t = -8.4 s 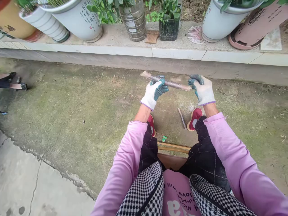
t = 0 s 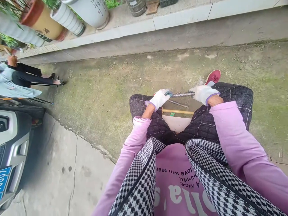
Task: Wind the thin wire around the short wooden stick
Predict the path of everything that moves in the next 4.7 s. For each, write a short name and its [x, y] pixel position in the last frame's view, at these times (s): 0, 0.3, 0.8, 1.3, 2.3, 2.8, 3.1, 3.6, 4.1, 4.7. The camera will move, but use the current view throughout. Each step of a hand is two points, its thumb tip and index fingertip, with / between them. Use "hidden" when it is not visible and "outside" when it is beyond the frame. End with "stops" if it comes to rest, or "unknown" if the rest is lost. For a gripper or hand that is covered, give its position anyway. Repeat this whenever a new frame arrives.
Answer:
wire-wrapped wooden stick: [182, 94] [180, 99] [176, 84] [180, 86] [178, 92] [182, 93] [181, 98] [179, 98] [175, 102] [183, 89]
left hand: [168, 96]/[172, 96] [168, 98]/[169, 101] [177, 97]/[177, 96] [173, 96]/[177, 95] [172, 95]/[172, 95] [172, 97]/[173, 97] [170, 93]/[170, 93] [172, 95]/[171, 95] [178, 95]/[171, 98] [173, 96]/[173, 95]
right hand: [191, 99]/[192, 97] [192, 102]/[191, 101] [178, 94]/[181, 91] [188, 93]/[188, 91] [185, 99]/[186, 97] [192, 96]/[191, 96] [194, 101]/[193, 100] [189, 101]/[189, 100] [179, 107]/[183, 106] [188, 95]/[190, 93]

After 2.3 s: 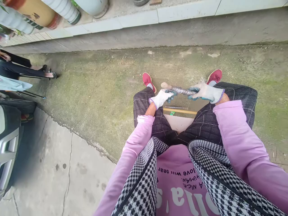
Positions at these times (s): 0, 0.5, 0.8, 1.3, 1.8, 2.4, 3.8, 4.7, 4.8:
wire-wrapped wooden stick: [181, 91] [184, 92] [183, 97] [181, 97] [178, 101] [185, 88] [183, 100] [186, 96] [186, 99]
left hand: [174, 94]/[175, 94] [174, 96]/[175, 96] [173, 92]/[172, 92] [174, 94]/[173, 94] [181, 94]/[173, 97] [175, 94]/[176, 94] [173, 92]/[172, 92] [176, 95]/[176, 96] [175, 94]/[175, 94]
right hand: [188, 98]/[188, 96] [194, 95]/[192, 95] [196, 101]/[195, 100] [191, 101]/[191, 99] [183, 107]/[185, 106] [190, 94]/[192, 93] [189, 104]/[191, 102] [191, 100]/[194, 98] [191, 103]/[194, 101]

